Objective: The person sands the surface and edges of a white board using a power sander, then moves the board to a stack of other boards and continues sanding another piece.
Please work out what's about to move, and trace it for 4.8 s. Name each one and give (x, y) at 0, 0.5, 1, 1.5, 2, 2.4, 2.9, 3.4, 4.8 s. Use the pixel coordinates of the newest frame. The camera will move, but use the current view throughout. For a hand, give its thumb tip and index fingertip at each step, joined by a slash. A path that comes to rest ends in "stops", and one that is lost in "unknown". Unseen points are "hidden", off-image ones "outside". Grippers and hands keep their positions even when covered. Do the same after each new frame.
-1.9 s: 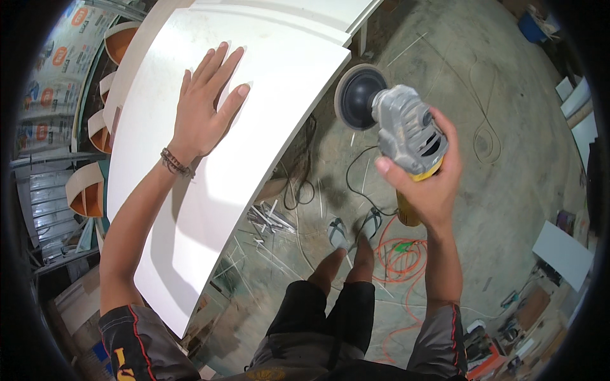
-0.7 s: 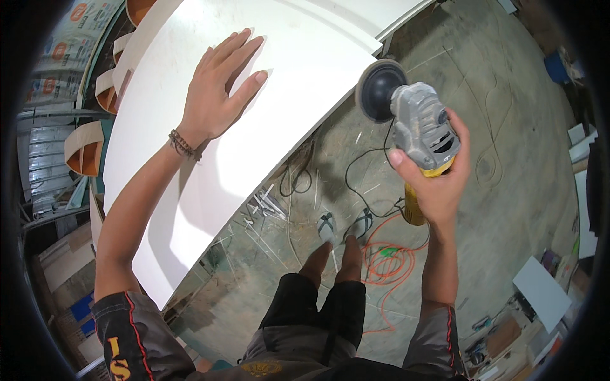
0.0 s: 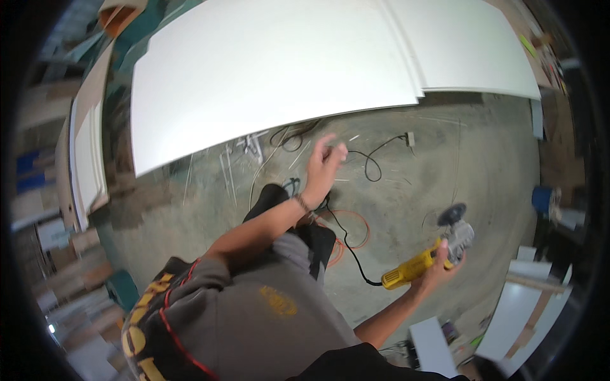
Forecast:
yellow and grey power sander: (437, 252) (440, 254) (432, 260) (399, 270) (403, 271) (405, 244) (274, 208) (239, 211) (253, 207)
large white board: (267, 71) (246, 82) (239, 76) (239, 74) (235, 69) (265, 100) (265, 132) (263, 145) hidden
left hand: (345, 152)/(333, 136) (303, 105)/(274, 123) (300, 116)/(272, 128) (258, 128)/(232, 125) (245, 149)/(230, 131) (221, 156)/(208, 143) (243, 120)/(234, 98) (237, 116)/(227, 97) unknown
right hand: (444, 243)/(460, 246) (455, 240)/(466, 242) (452, 247)/(461, 251) (422, 253)/(444, 254) (417, 259)/(446, 260) (397, 239)/(433, 233) (262, 222)/(288, 201) (231, 224)/(249, 205) (240, 217)/(265, 202)

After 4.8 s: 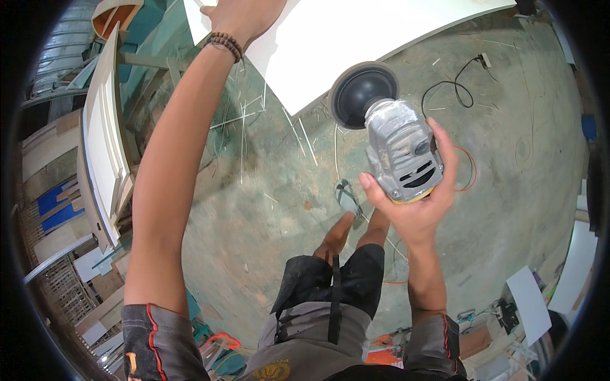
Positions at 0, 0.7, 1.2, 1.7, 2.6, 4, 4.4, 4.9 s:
yellow and grey power sander: (397, 145) (435, 128) (473, 109) (522, 82) (538, 76) (553, 71) (523, 103) (585, 230)
large white board: hidden (332, 21) (337, 3) outside outside outside outside hidden
right hand: (364, 180)/(431, 124) (406, 163)/(467, 110) (445, 134)/(498, 95) (508, 90)/(533, 73) (526, 85)/(546, 70) (545, 78)/(560, 65) (508, 132)/(540, 91) unknown

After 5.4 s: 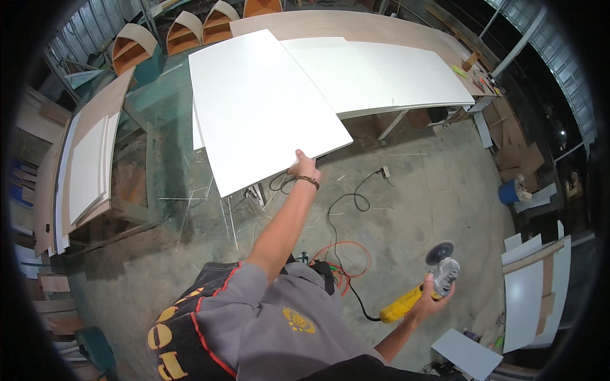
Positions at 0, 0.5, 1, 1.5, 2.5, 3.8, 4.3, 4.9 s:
yellow and grey power sander: (427, 288) (425, 275) (427, 276) (417, 268) (285, 208) (211, 214) stops
large white board: (259, 110) (235, 143) (231, 132) (275, 114) (277, 126) (254, 146) stops
left hand: (298, 149)/(295, 160) (222, 215)/(222, 214) (151, 194)/(142, 199) (164, 142)/(155, 143) (237, 127)/(233, 105) (235, 122)/(232, 100) stops
right hand: (431, 277)/(450, 277) (432, 263)/(451, 262) (430, 265)/(449, 262) (420, 255)/(444, 256) (268, 225)/(303, 196) (202, 228)/(225, 205) stops

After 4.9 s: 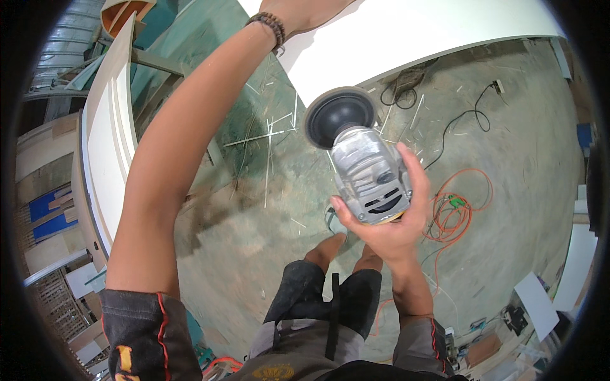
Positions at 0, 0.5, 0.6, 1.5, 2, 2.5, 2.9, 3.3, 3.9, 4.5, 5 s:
yellow and grey power sander: (365, 170) (410, 150) (419, 143) (500, 104) (526, 94) (543, 92) (531, 87) (537, 81) (554, 78) (563, 76) (561, 73)
large white board: (400, 30) (383, 29) (376, 30) (365, 14) (372, 12) (389, 5) (403, 11) (406, 12) (424, 7) (441, 0) (445, 1)
left hand: outside outside outside (338, 6)/outside (325, 13)/outside outside outside outside outside outside outside
right hand: (340, 199)/(407, 145) (374, 178)/(444, 131) (384, 170)/(450, 126) (485, 110)/(513, 94) (518, 91)/(534, 85) (534, 93)/(548, 85) (523, 102)/(540, 80) (529, 92)/(545, 77) (550, 74)/(556, 72) (562, 70)/(564, 73) (559, 80)/(565, 72)

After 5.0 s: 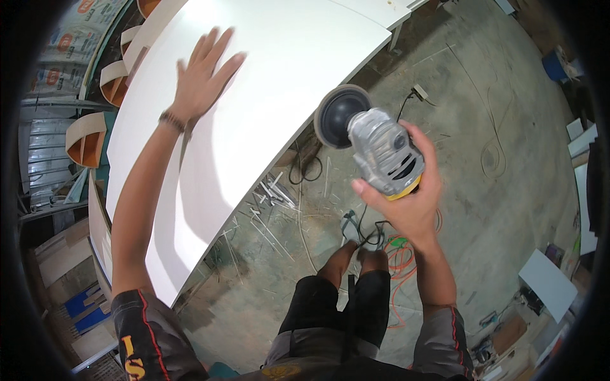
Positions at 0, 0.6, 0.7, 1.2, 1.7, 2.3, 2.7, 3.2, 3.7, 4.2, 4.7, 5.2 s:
yellow and grey power sander: (380, 149) (394, 127) (406, 119) (443, 87) (436, 91) (444, 142) (523, 187) (530, 181) (524, 184) (519, 197) (523, 199) (510, 190)
large white board: (238, 119) (248, 113) (250, 111) (249, 106) (249, 107) (236, 96) (203, 145) (192, 157) (216, 151) (225, 152) (253, 98) (309, 76)
left hand: (240, 64)/(229, 34) (317, 13)/outside (318, 14)/outside (313, 20)/outside (311, 20)/outside (288, 33)/(278, 13) (281, 193)/(261, 203) (251, 149)/(241, 187) (243, 198)/(228, 218) (215, 207)/(208, 210) (296, 141)/(259, 151) (279, 144)/(262, 137)
right hand: (361, 182)/(405, 125) (373, 160)/(416, 104) (383, 149)/(425, 97) (426, 97)/(454, 71) (417, 109)/(447, 74) (423, 173)/(461, 121) (526, 168)/(543, 150) (535, 156)/(549, 147) (532, 162)/(546, 150) (525, 170)/(538, 153) (531, 178)/(544, 168) (503, 181)/(525, 156)

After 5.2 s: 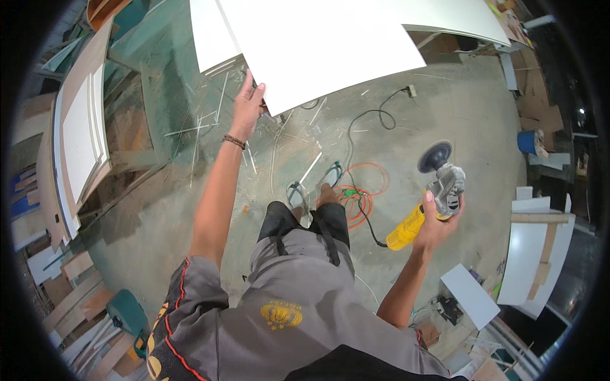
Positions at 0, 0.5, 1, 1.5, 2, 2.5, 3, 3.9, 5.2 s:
yellow and grey power sander: (431, 202) (360, 143) (320, 145) (324, 141) (321, 142) (314, 145) (338, 135) (392, 110) (440, 90)
large white board: (315, 43) (330, 73) (325, 79) (321, 79) (317, 79) (315, 80) (308, 75) (330, 55) (351, 35)
left hand: (259, 84)/(245, 72) (285, 71)/(266, 48) (299, 42)/(281, 24) unknown
right hand: (428, 192)/(454, 186) (341, 158)/(375, 133) (308, 163)/(336, 133) (308, 157)/(339, 129) (305, 160)/(337, 132) (301, 162)/(333, 134) (320, 149)/(355, 127) (378, 117)/(405, 106) (432, 89)/(447, 87)

